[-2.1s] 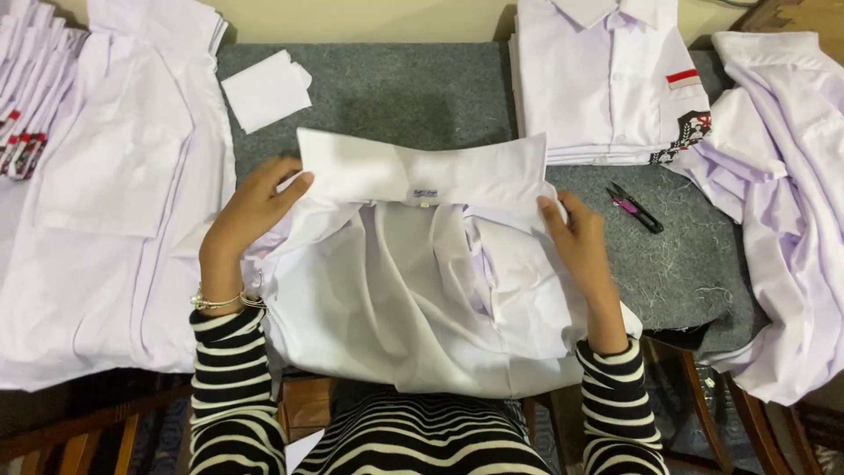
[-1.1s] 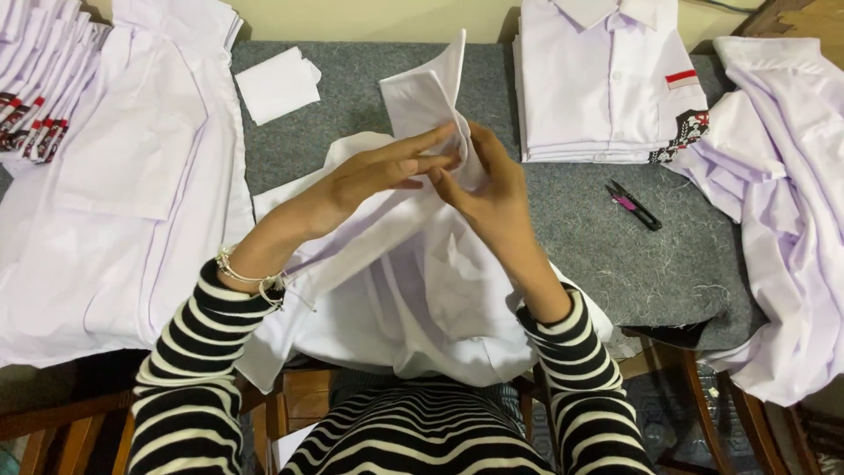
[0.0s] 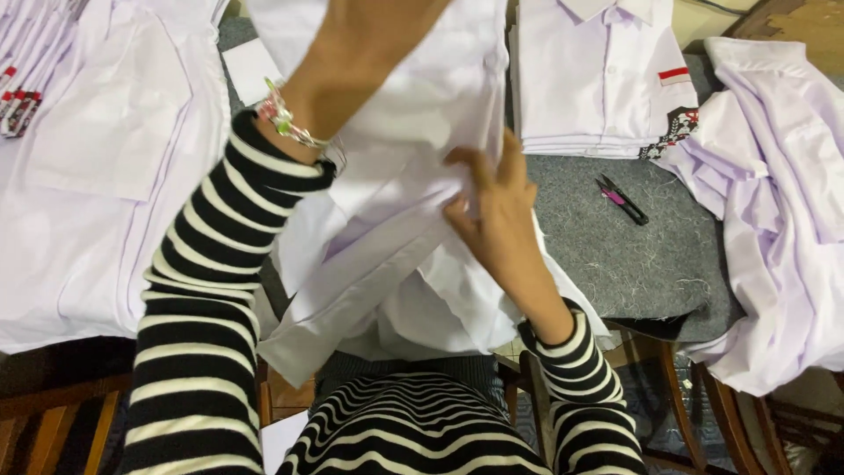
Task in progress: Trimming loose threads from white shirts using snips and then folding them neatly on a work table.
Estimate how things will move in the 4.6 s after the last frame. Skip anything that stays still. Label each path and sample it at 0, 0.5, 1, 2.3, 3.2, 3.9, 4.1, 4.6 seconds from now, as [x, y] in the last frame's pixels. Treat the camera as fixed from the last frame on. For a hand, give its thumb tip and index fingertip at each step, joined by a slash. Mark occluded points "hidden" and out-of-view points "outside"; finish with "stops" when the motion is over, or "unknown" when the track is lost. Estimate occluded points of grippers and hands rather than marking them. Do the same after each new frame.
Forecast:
white short-sleeved shirt: [402, 191] [396, 170] [407, 130] [441, 103] [425, 109] [419, 141] [422, 142] [423, 169]
right hand: [458, 199]/[453, 162] [464, 231]/[462, 189] [610, 183]/[608, 166] [648, 57]/[682, 46] [621, 147]/[636, 137] [608, 231]/[608, 231] [630, 247]/[634, 248] [618, 286]/[631, 272]

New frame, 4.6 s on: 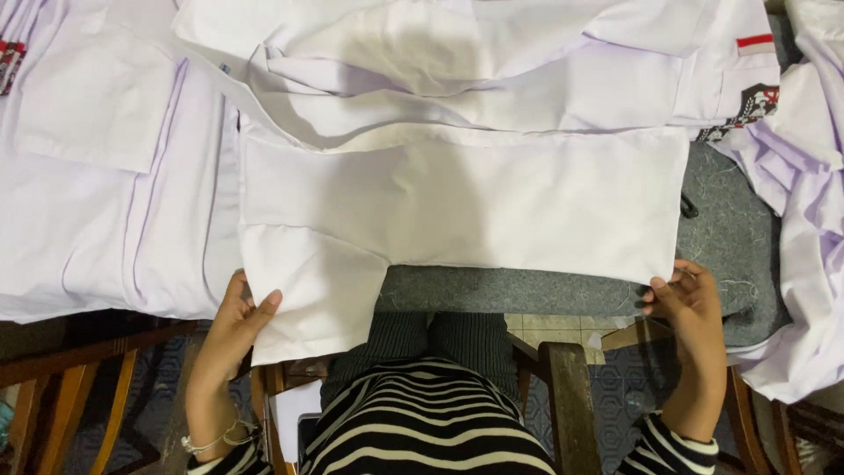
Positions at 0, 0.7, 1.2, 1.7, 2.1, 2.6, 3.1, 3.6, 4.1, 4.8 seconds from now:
left hand: [276, 294]/[269, 277] [346, 253]/[349, 243] [348, 250]/[352, 232] [351, 252]/[354, 234] [350, 252]/[354, 234] [343, 255]/[353, 238] [257, 309]/[302, 276] [284, 307]/[301, 280] [277, 263]/[286, 262] [268, 256]/[270, 260]
right hand: [655, 281]/[670, 266] [456, 266]/[450, 253] [474, 300]/[478, 301] [482, 284]/[488, 281] [468, 282]/[470, 285] [539, 305]/[520, 300] [525, 275]/[523, 264] [514, 303]/[514, 300] [386, 295]/[389, 268] [388, 277]/[390, 275]

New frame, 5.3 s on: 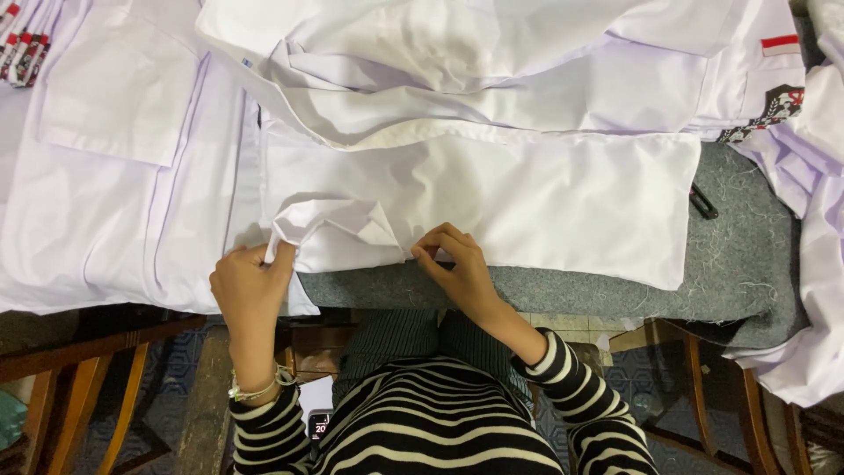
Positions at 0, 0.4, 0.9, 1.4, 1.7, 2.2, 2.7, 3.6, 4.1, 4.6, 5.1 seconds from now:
black and pink thread snips: [700, 201] [700, 201] [700, 201] [691, 197] [703, 203] [718, 222] [571, 223] [423, 256] [421, 257] [425, 257] [479, 241]
left hand: [286, 239]/[283, 288] [402, 257]/[410, 242] [413, 246]/[406, 242] [411, 248]/[407, 246] [416, 246]/[411, 247] [399, 249]/[394, 254] [405, 237]/[397, 234] [405, 236]/[393, 230] [404, 234]/[396, 230] [405, 235]/[397, 232] [422, 238]/[417, 232]
right hand: [409, 251]/[414, 250] [413, 246]/[416, 242] [523, 229]/[518, 221] [682, 211]/[699, 193] [697, 220]/[707, 203] [694, 226]/[733, 211] [561, 234]/[562, 210] [413, 265]/[419, 266] [414, 264]/[418, 264] [417, 265]/[420, 265] [442, 263]/[467, 255]

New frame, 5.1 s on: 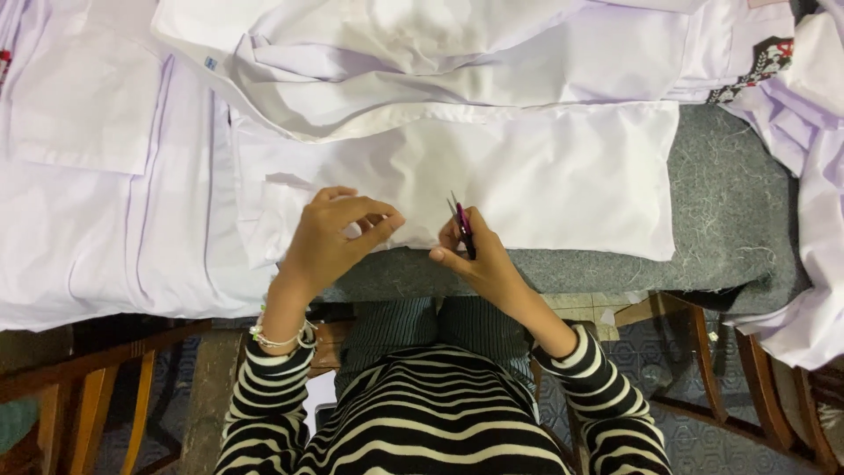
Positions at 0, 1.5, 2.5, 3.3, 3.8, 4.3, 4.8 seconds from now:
white short-sleeved shirt: [442, 116] [445, 123] [437, 126] [436, 126] [434, 127] [424, 127] [425, 130]
black and pink thread snips: [463, 224] [686, 222] [680, 217] stops
left hand: [402, 225]/[397, 220] [282, 298]/[282, 291] [268, 218]/[254, 251] [250, 210]/[240, 227] [244, 227]/[229, 234] stops
right hand: [428, 249]/[454, 239] [662, 217]/[675, 227] [662, 244]/[665, 246] [671, 254]/[678, 245] [694, 251]/[687, 238] [696, 262]/[692, 253] [689, 259]/[679, 264]

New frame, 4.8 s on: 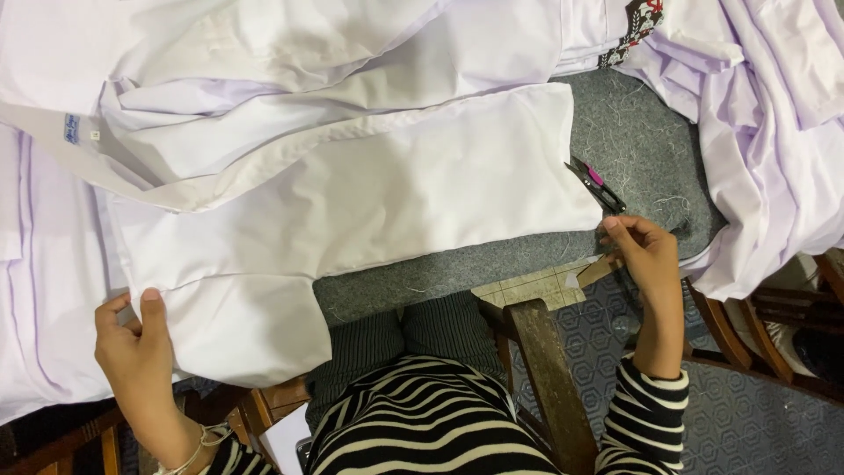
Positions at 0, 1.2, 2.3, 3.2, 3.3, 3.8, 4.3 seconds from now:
black and pink thread snips: [596, 185] [596, 185] [596, 185] [596, 185] [596, 185] [592, 177] [631, 238]
left hand: [149, 292]/[135, 298] [571, 207]/[574, 210] [595, 213]/[590, 216] [589, 215]/[581, 212] stops
right hand: [608, 220]/[602, 226] [593, 217]/[594, 214] [601, 218]/[600, 217] [589, 230]/[593, 222] [590, 230]/[591, 221] [586, 194]/[603, 171] [614, 238]/[623, 224]

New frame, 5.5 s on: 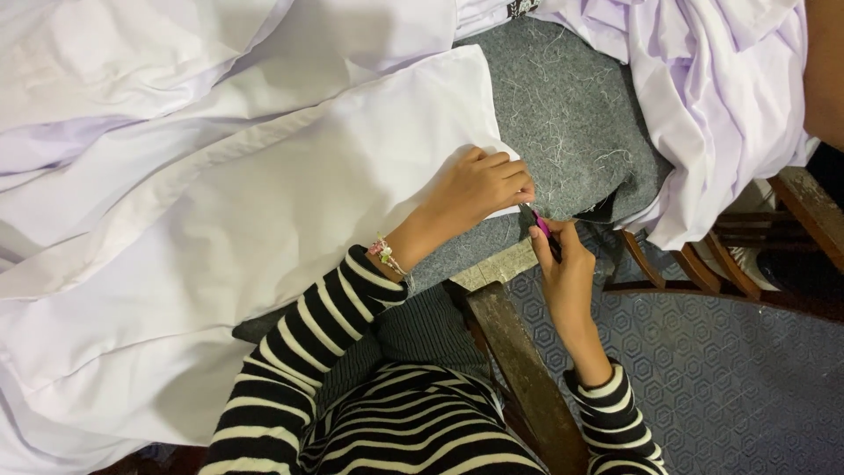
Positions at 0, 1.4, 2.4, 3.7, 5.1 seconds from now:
white short-sleeved shirt: [227, 174] [210, 174] [223, 169] [232, 176] [254, 161]
black and pink thread snips: [543, 230] [563, 149] stops
left hand: [531, 195]/[517, 189] [481, 131]/[505, 121] [236, 356]/[235, 338] [128, 431]/[117, 397] [143, 436]/[151, 401]
right hand: [533, 232]/[542, 227] [552, 148]/[573, 136] [484, 208]/[484, 197] [532, 177]/[552, 164] [274, 371]/[283, 378]

